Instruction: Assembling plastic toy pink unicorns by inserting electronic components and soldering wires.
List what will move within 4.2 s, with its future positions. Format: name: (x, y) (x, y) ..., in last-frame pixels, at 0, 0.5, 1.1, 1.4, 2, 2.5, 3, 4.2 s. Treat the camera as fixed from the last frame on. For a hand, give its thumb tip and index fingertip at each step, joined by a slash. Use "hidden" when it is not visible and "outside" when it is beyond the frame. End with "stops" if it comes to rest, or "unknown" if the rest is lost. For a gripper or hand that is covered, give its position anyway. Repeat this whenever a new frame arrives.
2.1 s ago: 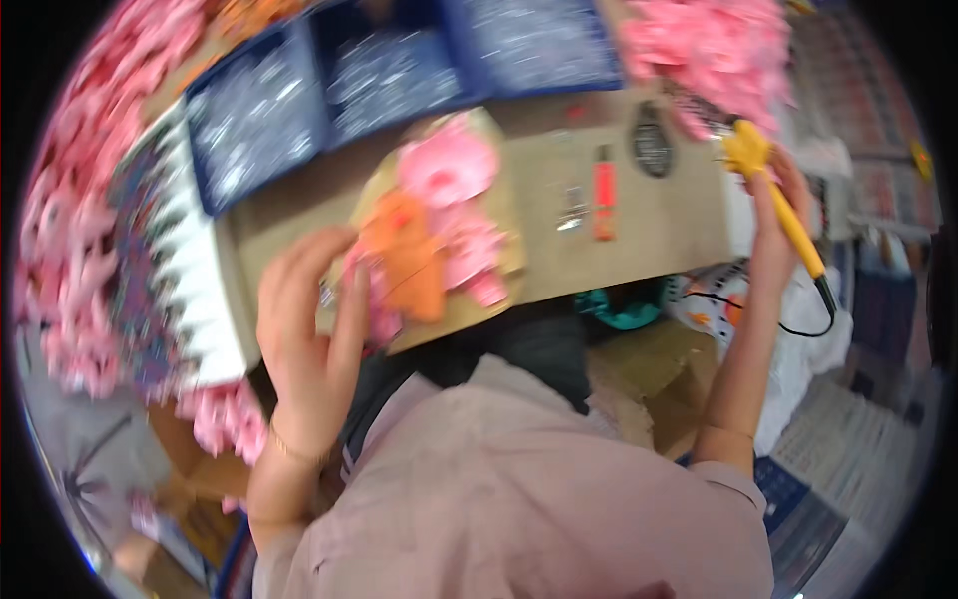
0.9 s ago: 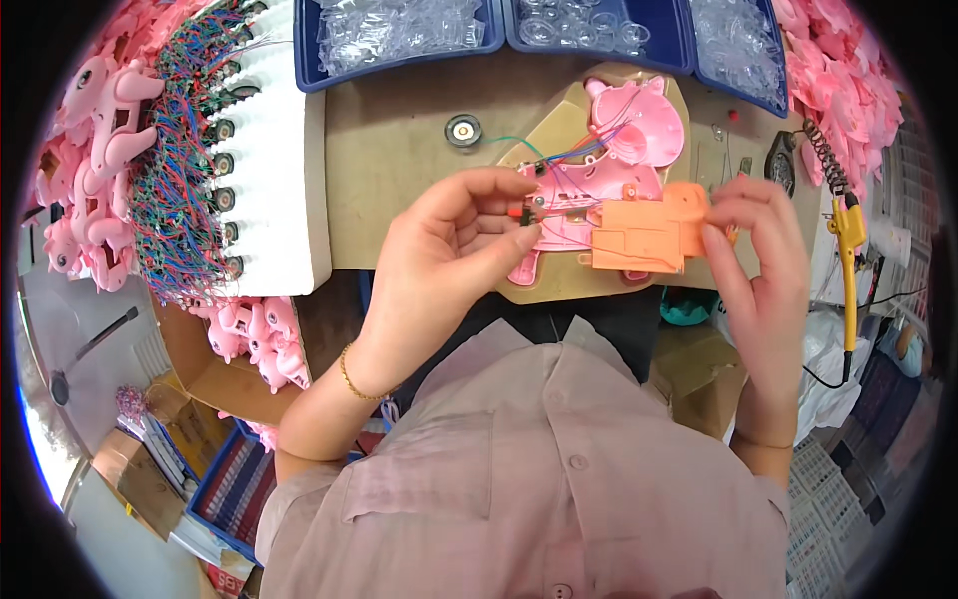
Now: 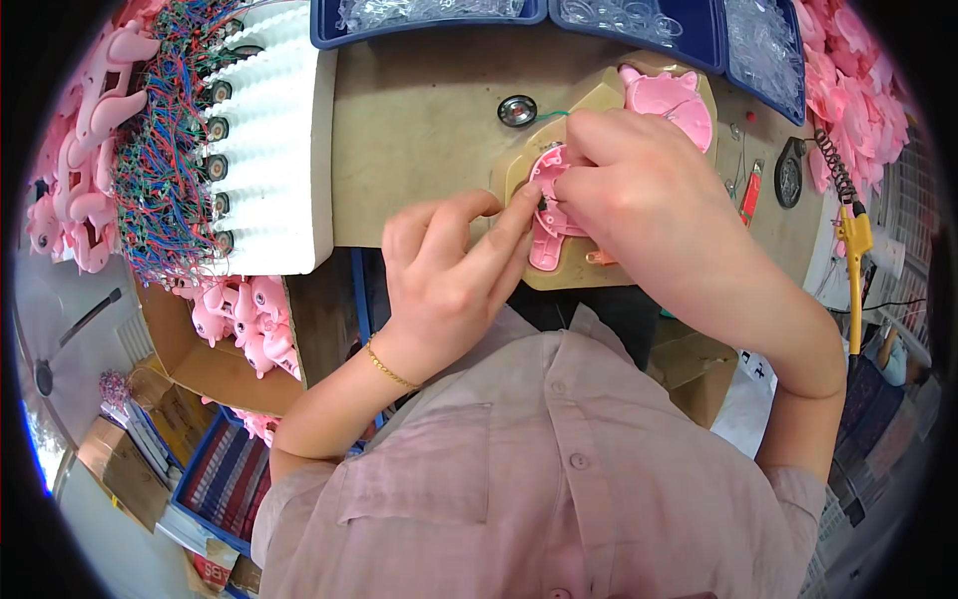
orange gearbox: (602, 258) (602, 258) (645, 219) (618, 231) (599, 270) stops
colored wire harness with switch and LEDs: (542, 199) (572, 176) (611, 147) (621, 146) (611, 108) (636, 173) (588, 132) (594, 140)
left hand: (509, 234)/(530, 196) (497, 246)/(529, 194) (504, 241)/(540, 200) (605, 160)/(608, 137) (625, 127)/(613, 103) (650, 145)/(638, 122) (611, 145)/(597, 117) (610, 145)/(599, 129)
right hand: (589, 215)/(602, 201) (549, 188)/(545, 142) (714, 200)/(712, 171) (674, 264)/(695, 250) (657, 64)/(641, 40) (703, 245)/(701, 227) (665, 214)/(664, 202) (630, 214)/(638, 181)

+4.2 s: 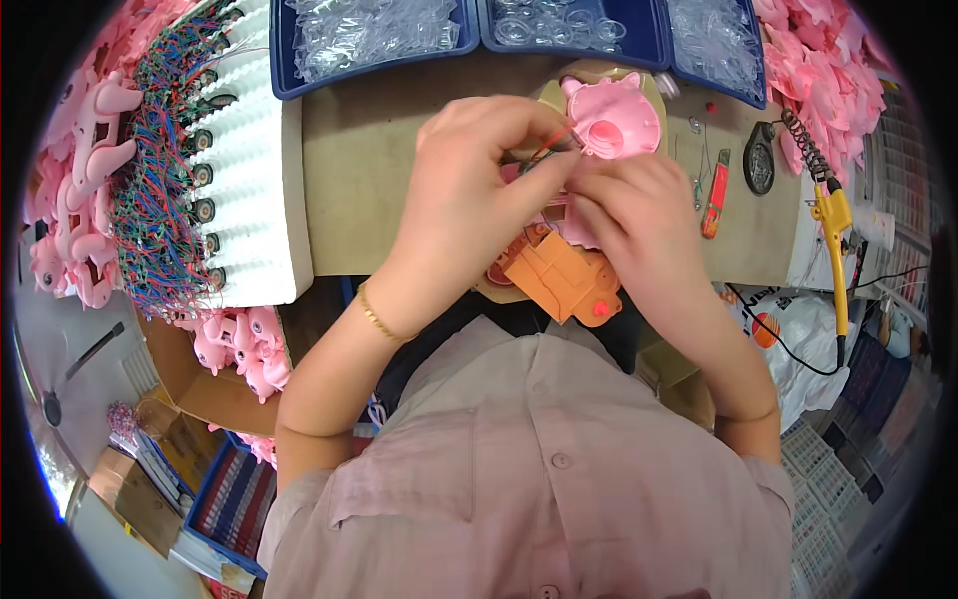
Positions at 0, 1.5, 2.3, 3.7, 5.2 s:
orange gearbox: (561, 277) (569, 216) (585, 206) (593, 202) (593, 202)
colored wire harness with switch and LEDs: (542, 156) (530, 133) (537, 117) (565, 193) (560, 178)
left hand: (557, 159)/(546, 144) (524, 235)/(536, 195) (536, 222)/(546, 183) (548, 207)/(561, 187) (540, 195)/(535, 171)
right hand: (586, 222)/(591, 189) (601, 247)/(581, 175) (630, 185)/(622, 142) (504, 123)/(499, 113) (583, 255)/(588, 233)

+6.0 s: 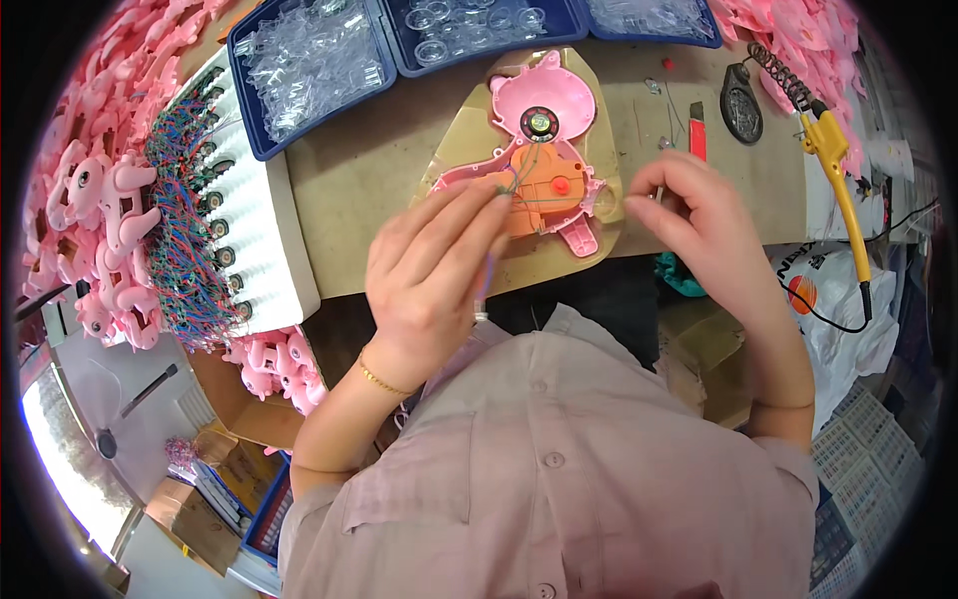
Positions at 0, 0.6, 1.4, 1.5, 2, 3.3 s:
thin metal wire: (659, 192) (610, 246) (584, 191) (589, 186) (590, 184) hidden
left hand: (499, 240)/(511, 204) (517, 258)/(542, 218) (517, 271)/(533, 244) (520, 275)/(535, 247) (522, 276)/(536, 245) (521, 287)/(540, 242)
right hand: (637, 205)/(645, 197) (623, 261)/(629, 250) (603, 195)/(602, 180) (605, 197)/(605, 184) (602, 199)/(605, 185) (599, 199)/(599, 177)

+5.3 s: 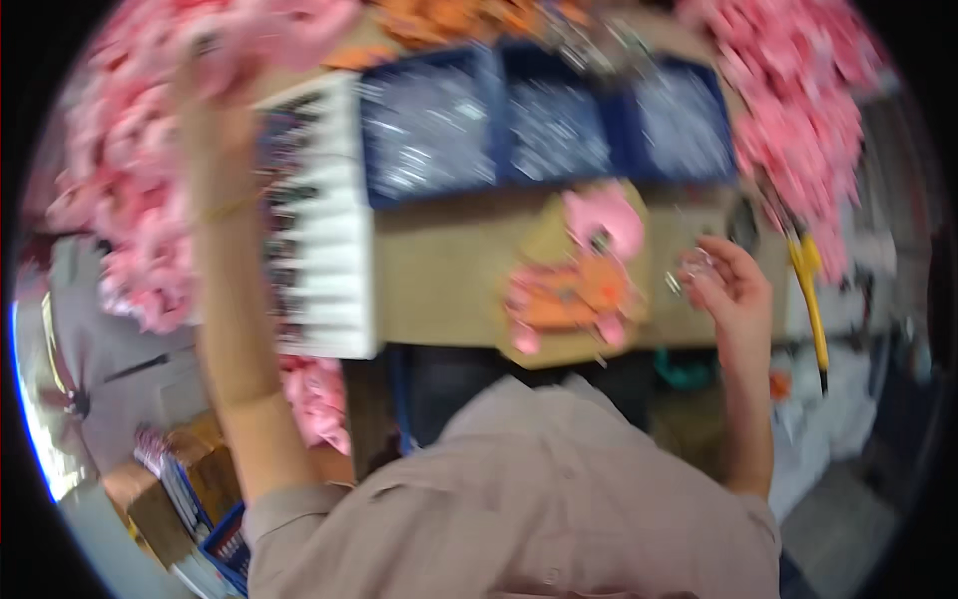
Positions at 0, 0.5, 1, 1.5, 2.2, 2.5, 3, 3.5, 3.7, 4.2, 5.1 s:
pink unicorn half shell with blue linkage: (247, 42) (337, 221) (508, 310) (415, 291) (463, 266) (536, 272) (544, 280) (544, 288) (557, 282) (651, 372) (597, 277)
colored wire harness with switch and LEDs: (566, 295) (566, 295) (566, 295) (566, 295) (570, 296) (584, 306) hidden hidden hidden hidden (551, 301)
clear plastic wheel: (695, 268) (637, 309) (638, 307) (638, 307) (638, 307) hidden hidden hidden hidden hidden hidden
left hand: (209, 58)/(220, 39) (195, 281)/(235, 206) (401, 342)/(404, 252) (445, 362)/(413, 257) (445, 288)/(451, 264) (542, 313)/(532, 280) (553, 329)/(543, 303) (557, 333)/(546, 302) (555, 335)/(555, 294) (580, 311)/(614, 298) (562, 356)/(596, 324)
right hand: (696, 277)/(696, 241) (635, 330)/(648, 304) (514, 407)/(524, 316) (643, 324)/(654, 300) (597, 378)/(588, 371) (595, 352)/(592, 343) (571, 325)/(577, 309) (572, 327)/(583, 319) (586, 321)/(594, 310) (609, 325)/(584, 239) (594, 315)/(586, 244)

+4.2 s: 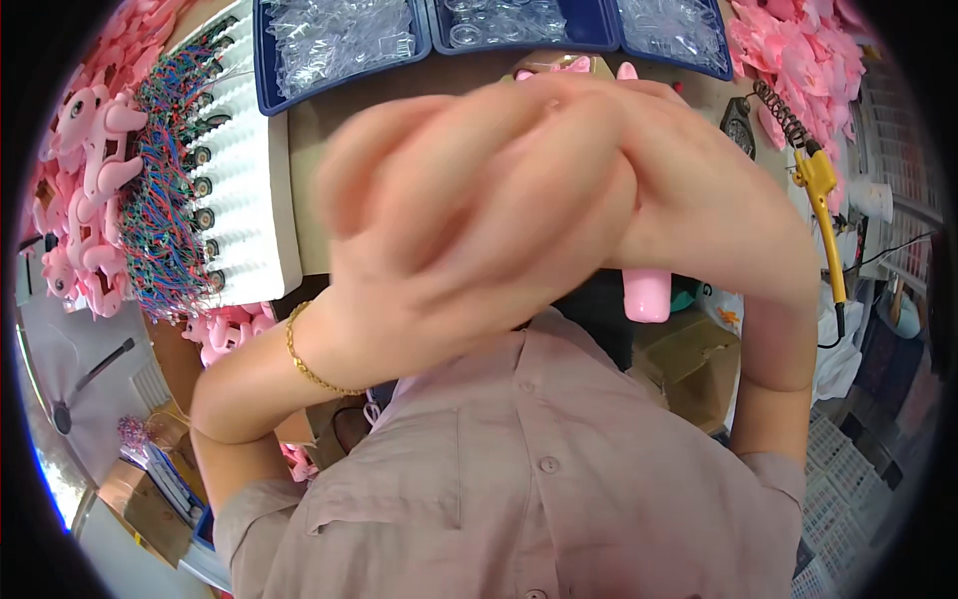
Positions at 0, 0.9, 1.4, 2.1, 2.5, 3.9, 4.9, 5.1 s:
pink unicorn half shell: (541, 159) (541, 159) (541, 159) hidden hidden hidden (554, 178) (549, 179)
pink unicorn half shell with blue linkage: (644, 285) (554, 150) (531, 175) (523, 167) (571, 161) (556, 160) stops
left hand: (530, 194)/(580, 162) (517, 268)/(560, 223) (448, 266)/(449, 223) (490, 223)/(470, 143) (532, 247)/(585, 132) (552, 226)/(560, 155) (545, 230)/(535, 148) (549, 239)/(530, 151)
right hand: (577, 216)/(531, 97) (554, 202)/(536, 111) (575, 221)/(504, 145) (576, 219)/(509, 135) (632, 234)/(632, 220) (538, 57)/(549, 61) (575, 128)/(602, 90) (554, 131)/(596, 74)

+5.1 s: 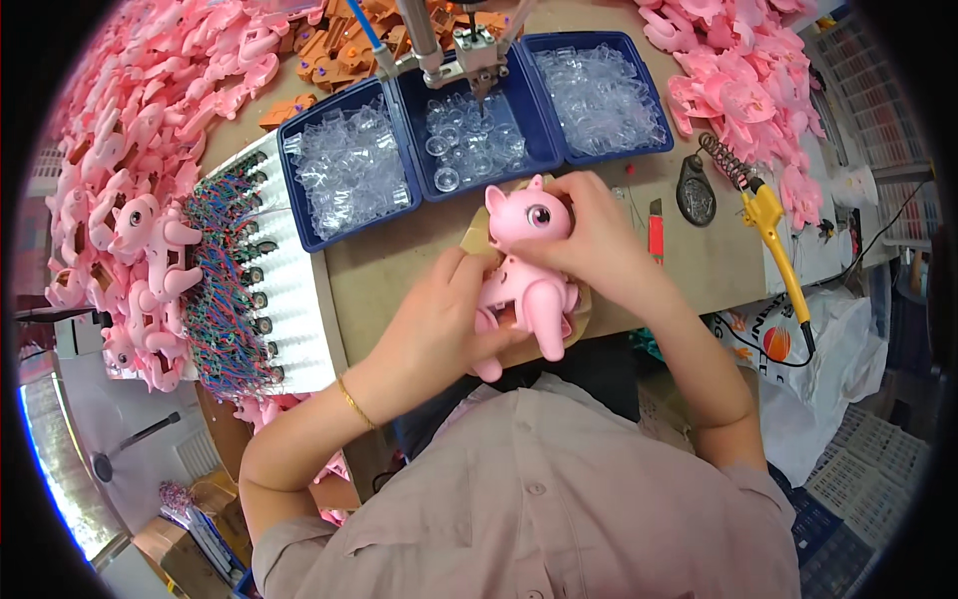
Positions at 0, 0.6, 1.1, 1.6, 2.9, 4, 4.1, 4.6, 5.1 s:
orange gearbox: hidden hidden hidden hidden hidden (506, 458) (494, 474) hidden hidden
pink unicorn half shell: (524, 285) (533, 327) (488, 315) (500, 290) (359, 270) (557, 392) (559, 399) (405, 375) (286, 476)
pink unicorn half shell with blue linkage: (522, 273) (507, 287) (482, 300) (500, 278) (352, 312) (491, 401) (493, 408) (401, 417) (280, 480)
left hand: (521, 336)/(499, 272) (516, 342)/(519, 307) (506, 357)/(504, 288) (456, 397)/(369, 228) (403, 347)/(382, 271) (493, 340)/(552, 359) (517, 371)/(556, 371) (441, 476)/(410, 329) (268, 477)/(281, 470)
right hand: (517, 251)/(546, 190) (635, 223)/(530, 245) (470, 344)/(471, 243) (547, 280)/(535, 173) (416, 406)/(382, 223) (615, 444)/(498, 400) (582, 434)/(514, 417) (467, 451)/(444, 353) (437, 377)/(427, 374)

